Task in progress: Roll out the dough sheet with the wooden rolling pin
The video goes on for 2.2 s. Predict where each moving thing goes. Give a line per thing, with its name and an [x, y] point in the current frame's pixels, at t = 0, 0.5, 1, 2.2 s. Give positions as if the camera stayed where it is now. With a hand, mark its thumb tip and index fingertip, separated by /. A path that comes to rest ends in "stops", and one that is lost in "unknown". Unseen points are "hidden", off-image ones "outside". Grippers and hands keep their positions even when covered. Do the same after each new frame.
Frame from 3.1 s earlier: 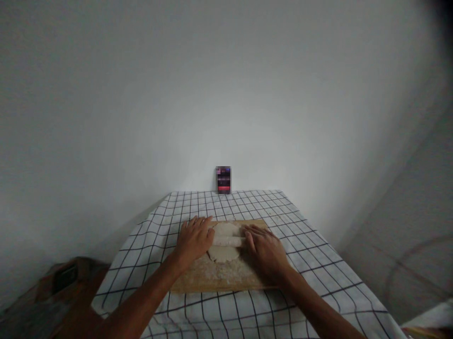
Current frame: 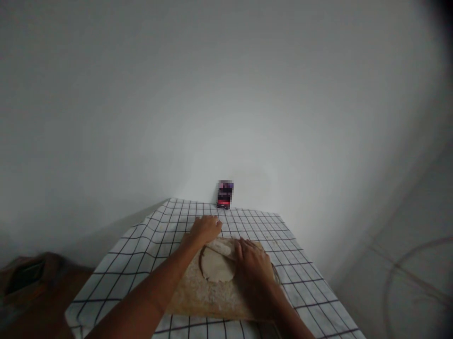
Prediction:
left hand: [219, 221]/[218, 225] [218, 216]/[216, 224] [226, 230]/[223, 237] [217, 223]/[214, 228]

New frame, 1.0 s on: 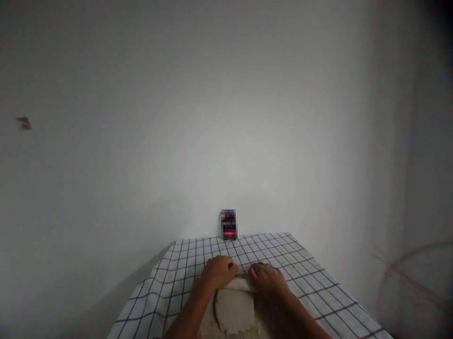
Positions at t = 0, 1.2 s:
left hand: [236, 267]/[235, 277] [227, 261]/[225, 268]

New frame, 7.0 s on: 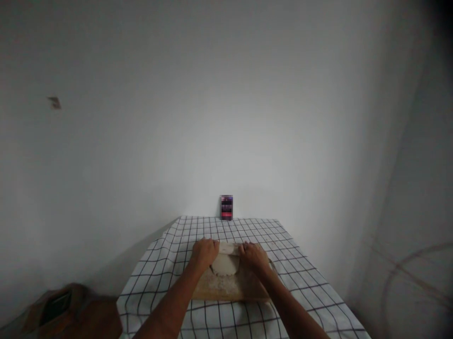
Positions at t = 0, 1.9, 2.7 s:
left hand: [214, 247]/[214, 248] [218, 238]/[217, 242] [216, 243]/[217, 248]

